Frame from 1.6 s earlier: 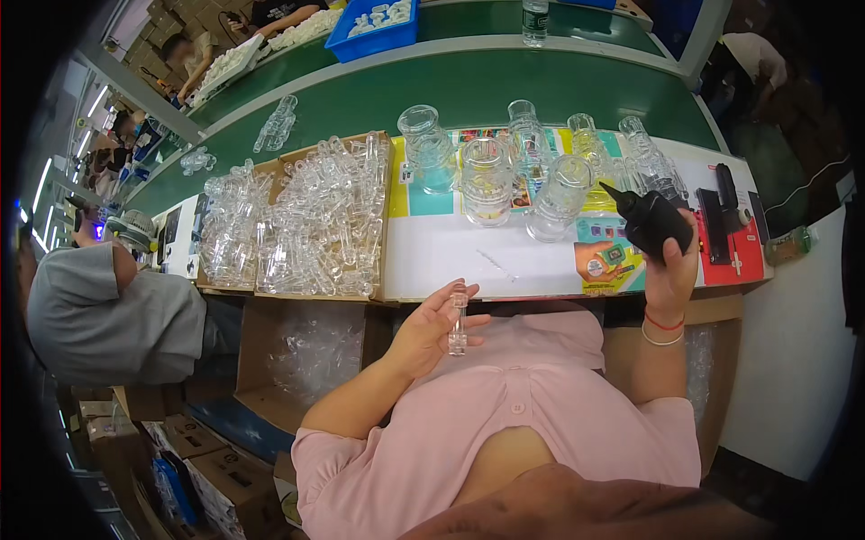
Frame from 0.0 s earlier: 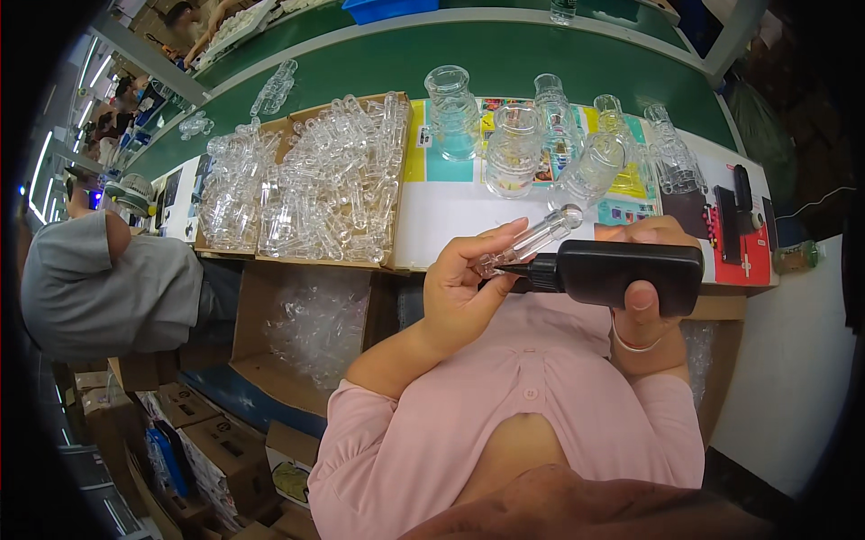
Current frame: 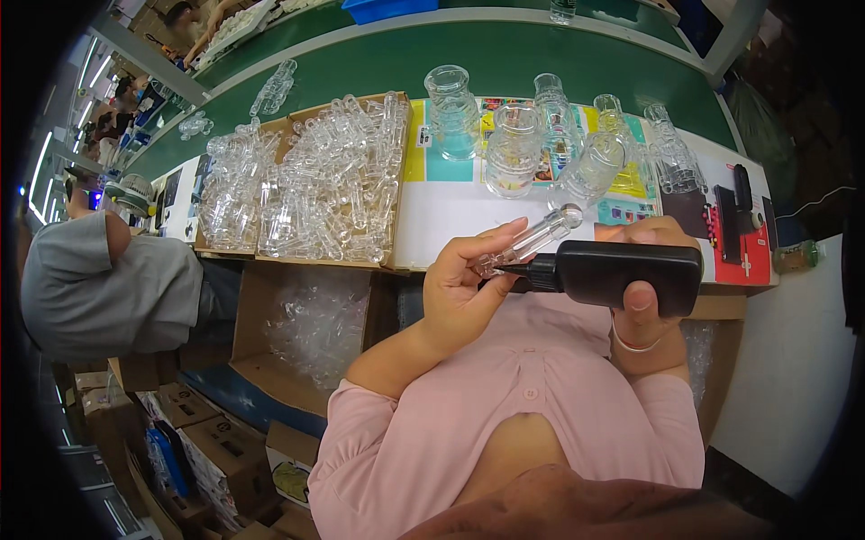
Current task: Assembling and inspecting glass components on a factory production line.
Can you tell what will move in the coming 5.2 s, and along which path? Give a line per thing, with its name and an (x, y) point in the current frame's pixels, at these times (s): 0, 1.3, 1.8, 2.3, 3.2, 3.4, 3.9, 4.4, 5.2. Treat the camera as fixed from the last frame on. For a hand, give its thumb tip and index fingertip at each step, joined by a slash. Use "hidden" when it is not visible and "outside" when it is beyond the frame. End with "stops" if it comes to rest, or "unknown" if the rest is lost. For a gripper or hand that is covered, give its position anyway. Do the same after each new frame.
black glue bottle: (619, 277) (611, 310) (618, 334) (605, 356) (608, 323) (619, 290) (626, 208) (640, 213) (636, 222)
small clear ball-ended arm piece: (530, 240) (516, 246) (524, 274) (508, 279) (516, 267) (511, 262) (480, 223) (463, 181) (464, 188)
left hand: (513, 276)/(509, 242) (504, 275)/(508, 241) (512, 292)/(490, 252) (509, 304)/(499, 261) (508, 291)/(490, 258) (506, 285)/(491, 254) (482, 227)/(468, 200) (470, 192)/(451, 172) (468, 242)/(454, 212)
right hand: (632, 289)/(642, 225) (595, 330)/(631, 279) (601, 371)/(643, 317) (591, 387)/(633, 351) (595, 364)/(635, 312) (617, 307)/(637, 256) (650, 193)/(632, 187) (662, 203)/(637, 198) (676, 209)/(648, 198)

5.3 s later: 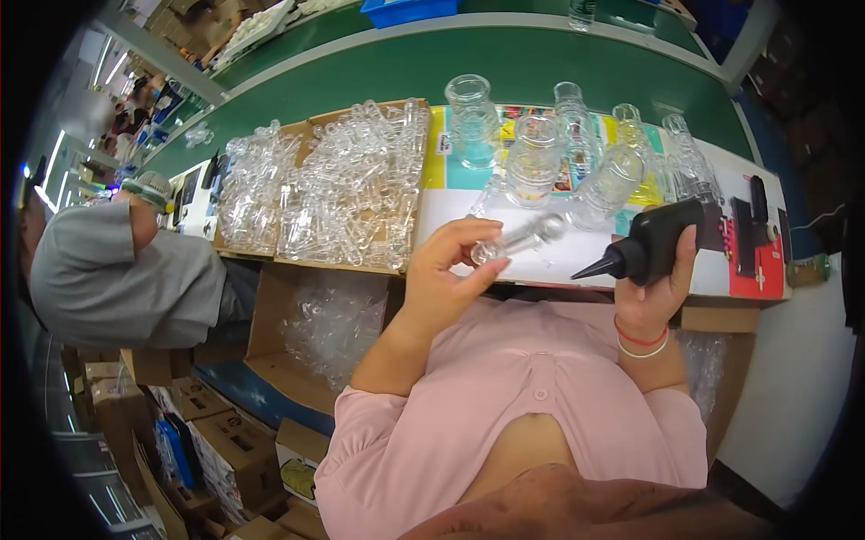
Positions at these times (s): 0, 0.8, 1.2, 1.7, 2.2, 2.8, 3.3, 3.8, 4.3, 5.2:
black glue bottle: (654, 242) (646, 307) (640, 314) (642, 293) (607, 351) (621, 360) (602, 377) (611, 362) (675, 244) (695, 228)
small clear ball-ended arm piece: (519, 238) (554, 254) (552, 252) (553, 257) (536, 264) (523, 288) (518, 284) (526, 278) (541, 281) (577, 262)
left hand: (498, 259)/(488, 229) (525, 290)/(524, 250) (524, 294)/(524, 253) (524, 290)/(533, 258) (519, 291)/(529, 258) (521, 312)/(518, 265) (521, 306)/(512, 265) (519, 298)/(511, 267) (532, 295)/(520, 257) (573, 244)/(574, 244)
right hand: (696, 230)/(668, 214) (666, 341)/(665, 273) (638, 338)/(659, 284) (659, 306)/(658, 259) (594, 386)/(628, 345) (606, 397)/(647, 356) (596, 383)/(623, 379) (592, 391)/(634, 362) (710, 239)/(686, 201) (681, 232)/(705, 223)

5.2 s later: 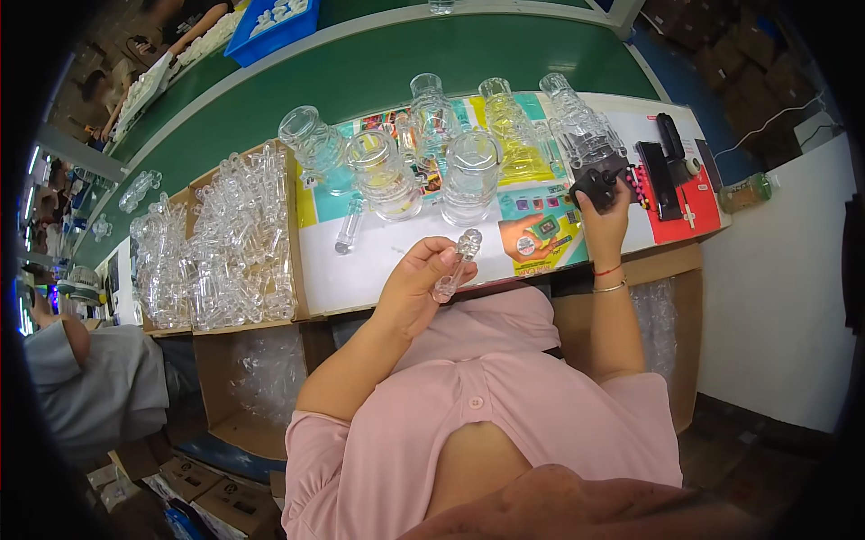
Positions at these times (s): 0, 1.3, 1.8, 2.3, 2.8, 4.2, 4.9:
black glue bottle: (597, 186) (539, 224) stops
small clear ball-ended arm piece: (350, 227) (350, 227) (350, 227) (350, 227) (350, 227) hidden (389, 251)
small clear ball-ended arm piece: (457, 266) (555, 257) (502, 292) (505, 330) hidden hidden hidden
clear figurine body: (470, 177) (449, 226) (430, 264) (451, 302) (466, 376) (282, 326) (304, 308)
left hand: (446, 249)/(449, 247) (479, 274)/(427, 213) (458, 342)/(407, 237) (459, 380)/(466, 287) (450, 399)/(454, 339) (290, 352)/(279, 293) (316, 343)/(300, 264)
right hand: (582, 194)/(608, 177) (574, 251)/(572, 212) (509, 299)/(512, 253) (590, 279)/(509, 205) (481, 370)/(429, 334) (354, 240)/(336, 235) (417, 255)/(403, 229)

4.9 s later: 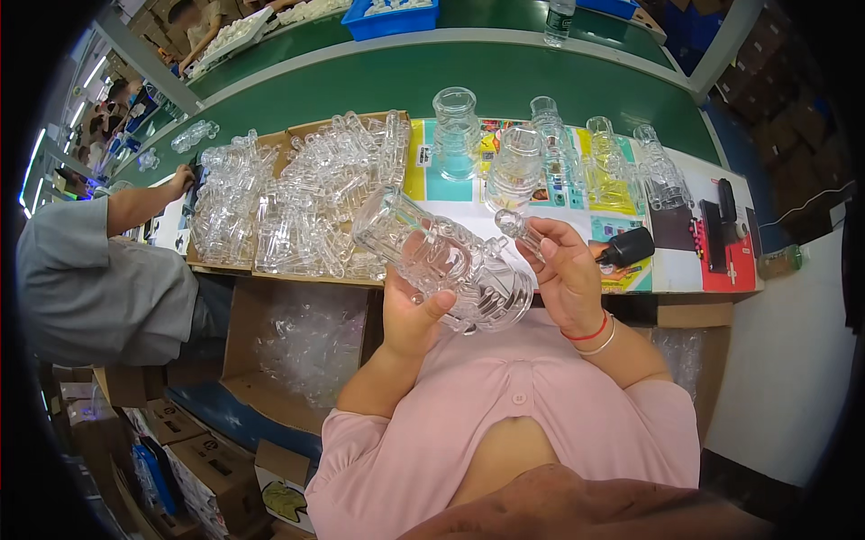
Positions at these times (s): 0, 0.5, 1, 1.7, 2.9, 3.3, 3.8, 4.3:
small clear ball-ended arm piece: (522, 234) (532, 249) (543, 261) (560, 279) (427, 81) (416, 78) (414, 56) (414, 56)
clear figurine body: (443, 261) (462, 257) (545, 362) (504, 253) (406, 64) (395, 74) (391, 55) (391, 55)
clear figurine with arms: (553, 140) (553, 140) (553, 140) (553, 140) (553, 140) (553, 140) (549, 62) (567, 47)
left hand: (449, 296)/(425, 226) (462, 292)/(436, 222) (513, 381)/(530, 315) (498, 295)/(480, 228) (410, 66)/(384, 55) (386, 102)/(378, 72) (373, 105)/(372, 75) (356, 252)/(349, 226)
right hand: (551, 241)/(536, 218) (542, 275)/(546, 245) (601, 326)/(525, 295) (580, 245)/(552, 218) (556, 293)/(556, 278) (574, 173)/(563, 135) (566, 74)/(557, 60) (623, 130)/(621, 95)

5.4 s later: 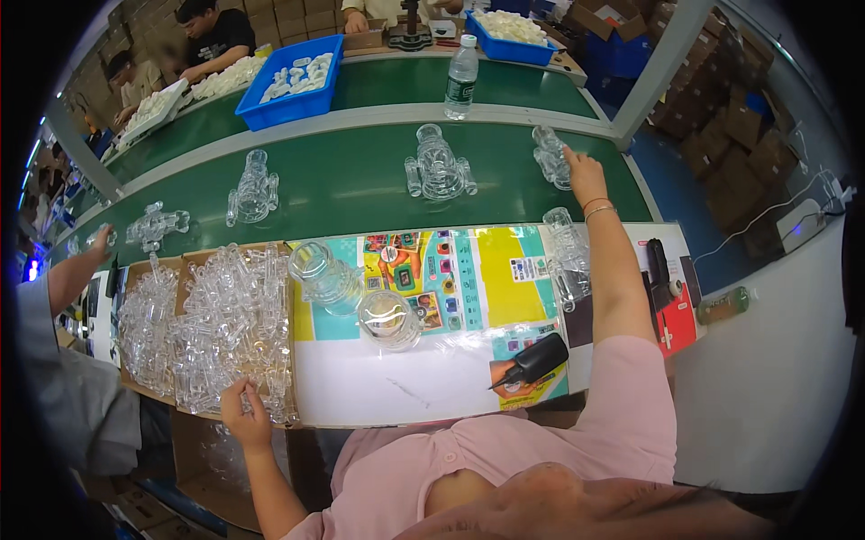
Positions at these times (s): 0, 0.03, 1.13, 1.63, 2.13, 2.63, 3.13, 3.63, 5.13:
clear figurine with arms: (553, 158) (551, 160) (530, 159) stops
clear figurine with arms: (569, 256) (569, 256) (640, 208) (614, 159) (599, 168) (595, 181) (567, 237) stops
left hand: (246, 390)/(245, 381) (245, 390)/(245, 381) (240, 392)/(238, 383) (241, 395)/(242, 386) (253, 388)/(250, 384) (244, 391)/(239, 385) (192, 386)/(183, 381) (137, 375)/(133, 372) (154, 296)/(155, 288)
right hand: (577, 167)/(566, 148) (575, 169)/(564, 149) (668, 212)/(656, 198) (634, 177)/(630, 157) (625, 183)/(618, 161) (626, 208)/(629, 190) (607, 314)/(605, 298) (611, 330)/(610, 314) (623, 384)/(623, 368)

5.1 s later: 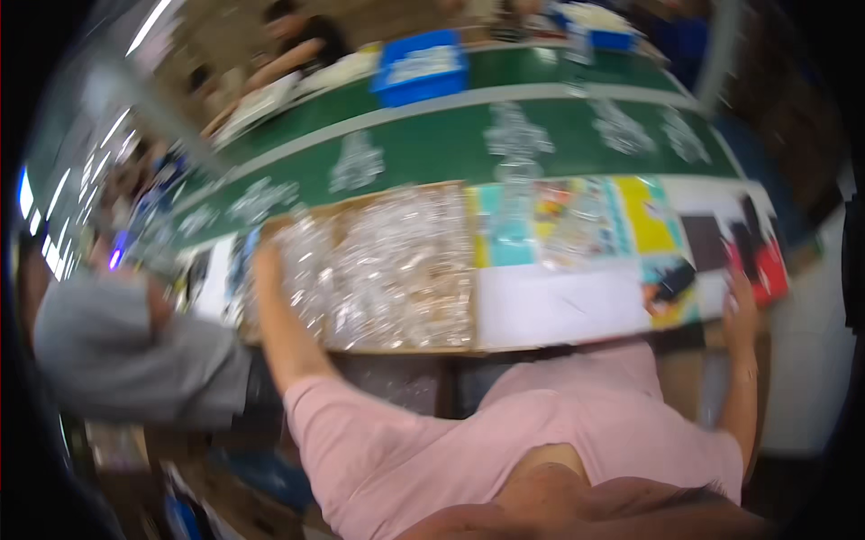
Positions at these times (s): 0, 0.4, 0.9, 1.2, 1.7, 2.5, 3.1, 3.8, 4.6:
black glue bottle: (672, 283) (672, 283) (666, 280) (672, 288) (705, 252) (682, 255) (710, 300) (711, 322) (703, 343)
small clear ball-ended arm piece: hidden hidden (550, 308) (545, 306) (607, 299) (622, 309) (628, 315) (631, 318) (621, 324)
left hand: (282, 260)/(283, 254) (380, 263)/(382, 248) (544, 314)/(541, 294) (535, 322)/(531, 303) (592, 324)/(581, 298) (607, 340)/(601, 312) (613, 346)/(609, 318) (615, 352)/(609, 323) (610, 351)/(617, 325)
right hand: (738, 298)/(737, 283) (699, 286)/(696, 258) (678, 294)/(672, 258) (681, 303)/(683, 275) (723, 243)/(702, 231) (703, 230)/(679, 225) (731, 309)/(705, 272) (724, 353)/(713, 300) (684, 382)/(718, 323)

